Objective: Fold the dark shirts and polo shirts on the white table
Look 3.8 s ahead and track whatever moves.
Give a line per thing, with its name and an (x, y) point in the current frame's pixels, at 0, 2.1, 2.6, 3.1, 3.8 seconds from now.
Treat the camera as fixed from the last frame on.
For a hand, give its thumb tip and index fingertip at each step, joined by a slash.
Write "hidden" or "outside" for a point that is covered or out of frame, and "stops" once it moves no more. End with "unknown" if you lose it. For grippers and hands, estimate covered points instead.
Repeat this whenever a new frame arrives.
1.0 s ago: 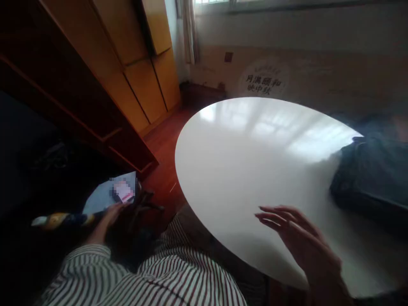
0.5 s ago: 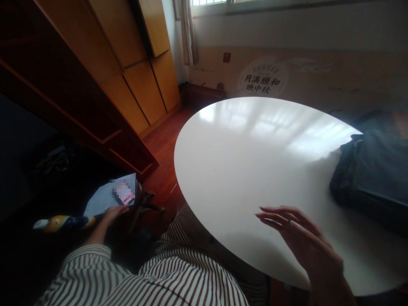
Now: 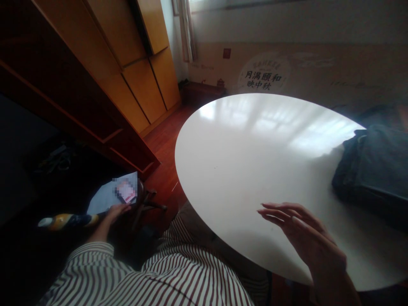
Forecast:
grey shirt: (379, 162) (379, 162) (256, 156) (255, 142) (253, 126)
black shirt: hidden hidden (244, 187) (272, 172) (277, 170)
left hand: (132, 205)/(129, 206) (248, 157)/(246, 156) (244, 165)/(245, 147) unknown

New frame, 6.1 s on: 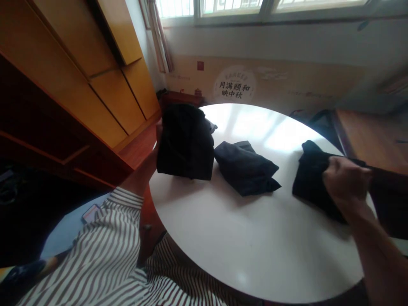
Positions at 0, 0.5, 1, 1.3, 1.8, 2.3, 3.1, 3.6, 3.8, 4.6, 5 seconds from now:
navy button-up shirt: (246, 168) (246, 168) (246, 168) (212, 169) (201, 156) (205, 151) (203, 134) (215, 136) stops
grey shirt: (211, 127) (211, 127) hidden hidden hidden hidden (215, 110) (222, 110) stops
black shirt: hidden (215, 166) (205, 141) (200, 127) (192, 123) (185, 127) (178, 126) (180, 131) stops
black shirt: (319, 178) (265, 159) (256, 151) (237, 142) (229, 130) (223, 122) hidden hidden hidden hidden hidden
right hand: (332, 162)/(324, 165) (251, 172)/(255, 156) (252, 170)/(255, 150) (222, 163)/(225, 142) (216, 161)/(211, 136) (215, 161)/(218, 137) (217, 146)/(213, 126) (281, 184)/(278, 195) (268, 188)/(266, 180) (247, 204)/(260, 174) (247, 203)/(260, 174)

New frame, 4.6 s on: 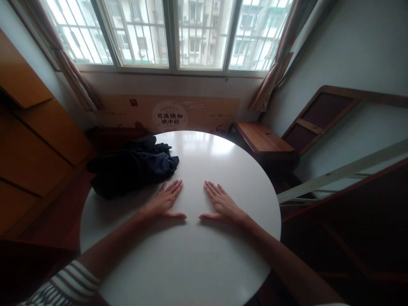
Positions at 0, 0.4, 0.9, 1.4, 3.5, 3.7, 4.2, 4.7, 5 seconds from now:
navy button-up shirt: (155, 167) (155, 167) (155, 167) (157, 166) (209, 178) (219, 196) (221, 199) (226, 191) (223, 190)
right hand: (201, 218)/(204, 185) (201, 218)/(203, 185) (202, 215)/(203, 187) (218, 193)/(225, 202) (263, 171)/(258, 176) (253, 182)/(252, 175) (262, 186)/(252, 182) (249, 153)/(250, 158) (233, 203)/(235, 196)

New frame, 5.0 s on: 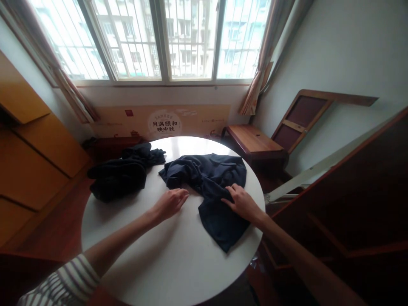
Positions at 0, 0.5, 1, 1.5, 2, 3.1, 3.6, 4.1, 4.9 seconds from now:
navy button-up shirt: (212, 187) (198, 195) (203, 226) (203, 225) (192, 173) (204, 193) (207, 191) (211, 194) (201, 209)
left hand: (187, 195)/(190, 194) (194, 224)/(198, 204) (211, 181)/(212, 173) (199, 176)/(199, 174) (173, 143)/(172, 145) (184, 231)/(191, 232) (186, 223)/(196, 214) (184, 204)/(187, 208) (190, 163)/(189, 160)
right hand: (221, 198)/(223, 192) (227, 194)/(231, 180) (216, 181)/(213, 176) (226, 226)/(219, 212) (243, 149)/(236, 144) (233, 223)/(214, 208) (241, 216)/(235, 197) (255, 204)/(247, 207) (218, 155)/(217, 151)

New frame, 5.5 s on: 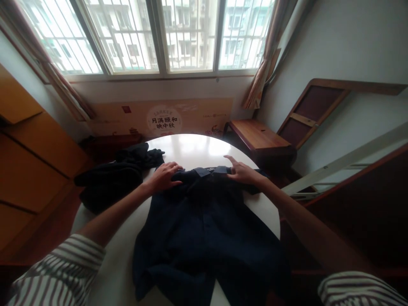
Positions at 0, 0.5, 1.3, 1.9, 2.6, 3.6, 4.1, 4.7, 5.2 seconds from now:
navy button-up shirt: (204, 229) (203, 213) (205, 210) (201, 208) (201, 208) (201, 208) (203, 212) stops
left hand: (181, 183)/(182, 174) (162, 149)/(161, 151) (187, 154)/(184, 154) (189, 153)/(188, 148) (139, 265)/(154, 256) unknown
right hand: (225, 176)/(223, 168) (225, 150)/(221, 145) (208, 161)/(211, 159) (202, 155)/(204, 148) (249, 285)/(236, 262) (252, 192)/(252, 194) (246, 166)/(252, 163) (247, 158)/(254, 154) (222, 145)/(228, 149)

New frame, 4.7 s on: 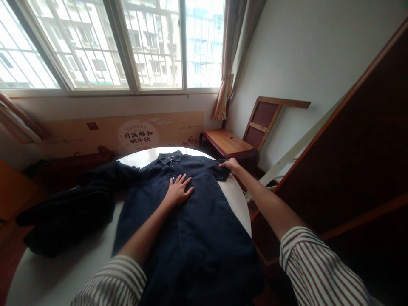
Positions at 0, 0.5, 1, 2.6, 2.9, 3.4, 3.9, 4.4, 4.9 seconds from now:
navy button-up shirt: (185, 223) (185, 224) (186, 226) (181, 233) (180, 235) (181, 237) (183, 229) (182, 218) (182, 226)
left hand: (193, 188)/(191, 179) (187, 188)/(189, 186) (177, 184)/(181, 182) (135, 173)/(127, 169) (127, 172)/(124, 170) (154, 191)/(155, 179) (143, 174)/(139, 173) (133, 161)/(132, 161) (133, 282)/(142, 274)
right hand: (218, 164)/(223, 159) (196, 155)/(201, 157) (187, 167)/(189, 162) unknown

